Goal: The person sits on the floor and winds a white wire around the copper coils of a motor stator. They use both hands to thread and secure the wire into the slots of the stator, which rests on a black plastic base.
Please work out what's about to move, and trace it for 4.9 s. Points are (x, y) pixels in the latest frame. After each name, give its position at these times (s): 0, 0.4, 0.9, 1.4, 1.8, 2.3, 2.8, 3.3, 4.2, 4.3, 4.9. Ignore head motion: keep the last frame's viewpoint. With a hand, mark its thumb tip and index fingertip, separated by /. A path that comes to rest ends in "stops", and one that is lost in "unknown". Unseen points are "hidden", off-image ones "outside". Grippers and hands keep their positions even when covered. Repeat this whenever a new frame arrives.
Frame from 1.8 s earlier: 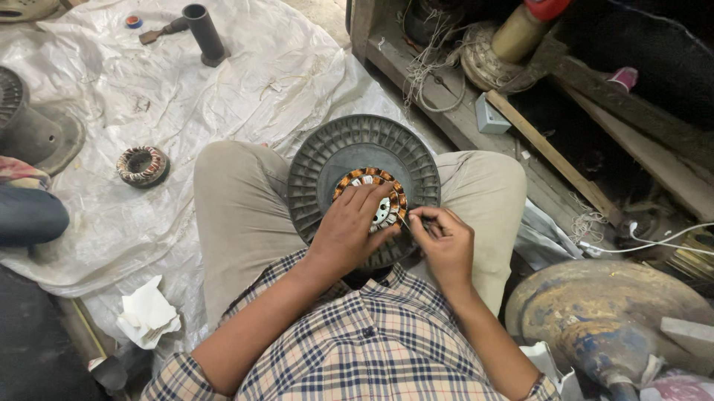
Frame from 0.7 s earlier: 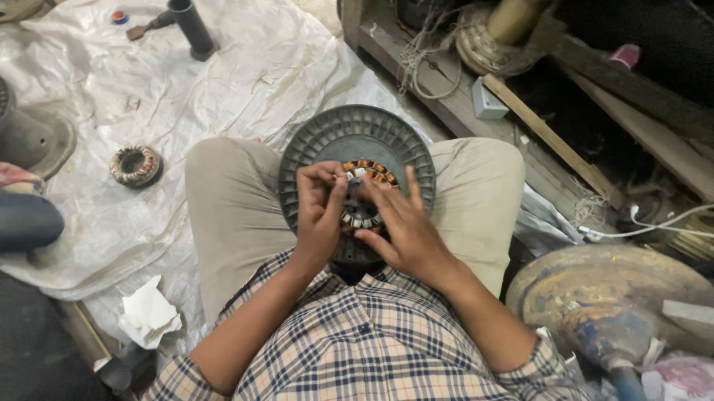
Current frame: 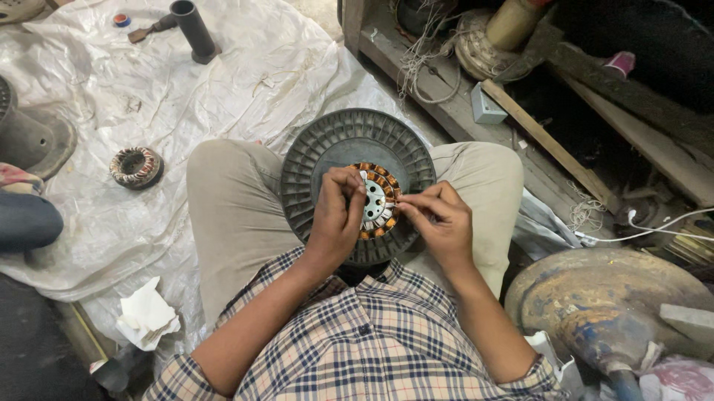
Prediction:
thin white wire: (392, 204) (402, 209) (402, 210) (402, 214) (398, 211) (398, 214) (394, 214) (395, 214) (365, 191) (387, 199) (405, 207)
left hand: (362, 188)/(356, 183) (376, 203)/(371, 183) (373, 203)/(374, 178) (369, 203)/(375, 181) (367, 205)/(378, 184) (371, 205)/(379, 182) (374, 202)/(378, 181) (354, 188)/(347, 187) (335, 183)/(326, 181) (349, 187)/(341, 180) (374, 196)/(372, 181)
right hand: (406, 206)/(405, 195) (418, 201)/(416, 198) (425, 200)/(425, 200) (421, 202)/(424, 207) (417, 199)/(418, 201) (412, 201)/(410, 201) (402, 206)/(401, 197) (404, 207)/(403, 190) (390, 205)/(391, 189) (397, 200)/(399, 189) (418, 199)/(416, 192)

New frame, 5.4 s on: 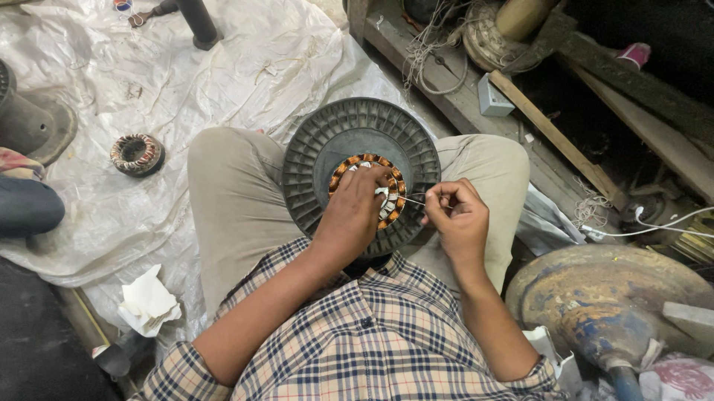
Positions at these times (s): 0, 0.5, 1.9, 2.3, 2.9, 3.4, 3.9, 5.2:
thin white wire: (411, 200) (410, 203) (374, 187) (358, 190) hidden hidden hidden hidden
left hand: (382, 198)/(384, 173) (375, 199)/(382, 173) (326, 170)/(324, 165) (329, 180)/(320, 178) unknown
right hand: (428, 195)/(428, 194) (425, 196)/(427, 196) (408, 199)/(404, 184) (384, 211)/(383, 182) (381, 209)/(378, 208) (377, 217)/(374, 210) (376, 217)/(374, 205) (388, 220)/(396, 187)

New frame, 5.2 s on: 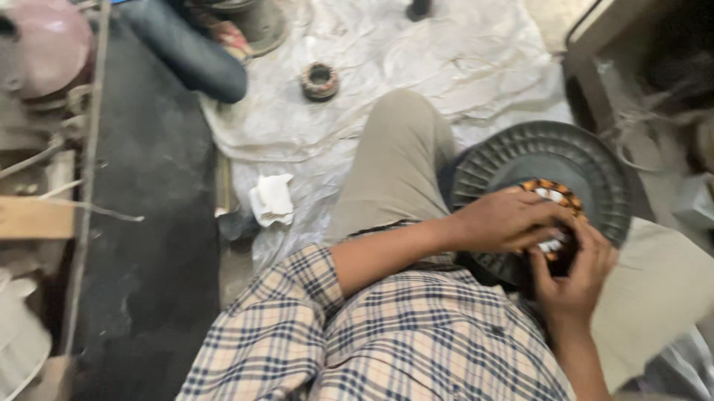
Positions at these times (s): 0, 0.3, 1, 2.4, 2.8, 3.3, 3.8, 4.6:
motor stator with orange copper coils: (547, 219) (553, 221) (547, 224) (552, 227) (552, 223) (550, 224) (525, 197) (547, 224)
thin white wire: hidden hidden (553, 243) (563, 248) (564, 243) (554, 246) (539, 212) (552, 232)
left hand: (555, 238)/(569, 219) (547, 240)/(562, 228) (538, 245)/(551, 240) (539, 249)/(548, 247) (541, 246)/(551, 241) (538, 246)/(547, 241) (508, 208)/(527, 183) (532, 235)/(556, 222)
right hand: (535, 251)/(570, 225) (560, 245)/(562, 243) (560, 252)/(562, 241) (559, 256)/(604, 234) (566, 251)/(577, 245) (549, 257)/(558, 250) (546, 222)/(551, 215) (551, 247)/(555, 242)

